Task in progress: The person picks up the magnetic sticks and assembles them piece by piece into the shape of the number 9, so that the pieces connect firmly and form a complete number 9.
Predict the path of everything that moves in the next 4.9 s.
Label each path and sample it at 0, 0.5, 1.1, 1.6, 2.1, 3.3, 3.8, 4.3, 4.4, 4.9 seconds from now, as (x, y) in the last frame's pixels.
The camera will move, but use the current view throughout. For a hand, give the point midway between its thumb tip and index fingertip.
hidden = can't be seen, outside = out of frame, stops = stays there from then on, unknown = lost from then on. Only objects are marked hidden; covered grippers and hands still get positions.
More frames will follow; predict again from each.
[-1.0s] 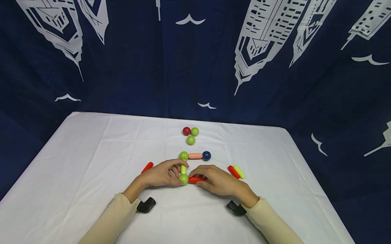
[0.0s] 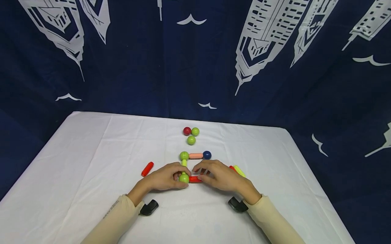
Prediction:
green magnetic ball: (191, 140) (191, 140) (191, 141) (191, 142) (194, 142) (212, 156) (214, 171) (211, 177) stops
right hand: (200, 175) (201, 151) (196, 141) (195, 143) (196, 143) (214, 157) (215, 174) (213, 180) stops

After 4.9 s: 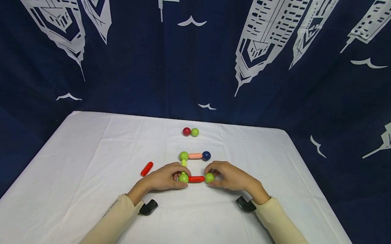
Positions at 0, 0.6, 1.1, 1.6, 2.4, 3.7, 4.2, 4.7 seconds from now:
yellow-green magnetic stick: (241, 176) (241, 176) (241, 176) (241, 176) (239, 172) (239, 166) (226, 164) (215, 161)
right hand: (211, 180) (214, 177) (225, 170) (235, 167) (241, 168) (241, 164) (228, 162) (218, 157)

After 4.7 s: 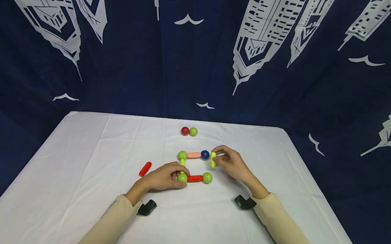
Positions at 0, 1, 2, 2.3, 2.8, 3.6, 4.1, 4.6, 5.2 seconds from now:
yellow-green magnetic stick: (213, 160) (206, 165) (206, 164) (206, 163) (206, 162) (206, 160) stops
red magnetic stick: (232, 172) (232, 172) (232, 172) (232, 172) (232, 172) (231, 171) (228, 171) (220, 177) (213, 183)
left hand: (192, 182) (192, 181) (192, 178) (192, 177) (191, 175) (190, 170) stops
right hand: (217, 156) (211, 158) (212, 158) (219, 156) (232, 165) (232, 170) (230, 170) (225, 174) (217, 179)

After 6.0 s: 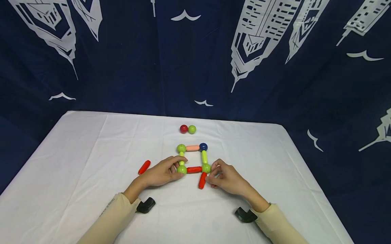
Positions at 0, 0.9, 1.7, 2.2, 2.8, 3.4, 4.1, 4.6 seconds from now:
green magnetic ball: (192, 129) (192, 129) (192, 129) (192, 129) (192, 129) (191, 129) (194, 133) (206, 133)
right hand: (213, 176) (213, 175) (213, 180) (215, 170) (203, 132) (198, 129) (196, 133) (208, 134)

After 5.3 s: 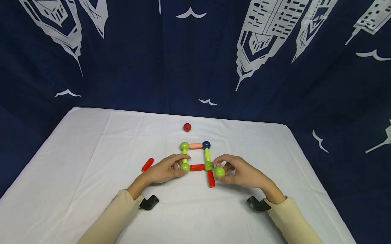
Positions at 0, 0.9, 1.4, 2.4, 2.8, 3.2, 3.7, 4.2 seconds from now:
red magnetic stick: (211, 179) (211, 179) (209, 171) (209, 175) stops
green magnetic ball: (219, 173) (214, 193) (213, 188) stops
left hand: (193, 166) (192, 166) (191, 162) (190, 159) (189, 159) (178, 157) (158, 167) (155, 166)
right hand: (220, 173) (216, 197) (214, 193) (211, 162) stops

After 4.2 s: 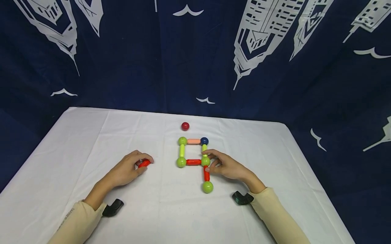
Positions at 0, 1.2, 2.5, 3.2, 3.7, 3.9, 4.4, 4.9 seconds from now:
red magnetic stick: (144, 163) (186, 183) (193, 188) stops
left hand: (153, 166) (190, 184) (199, 189) (199, 189) (201, 189) (201, 189) stops

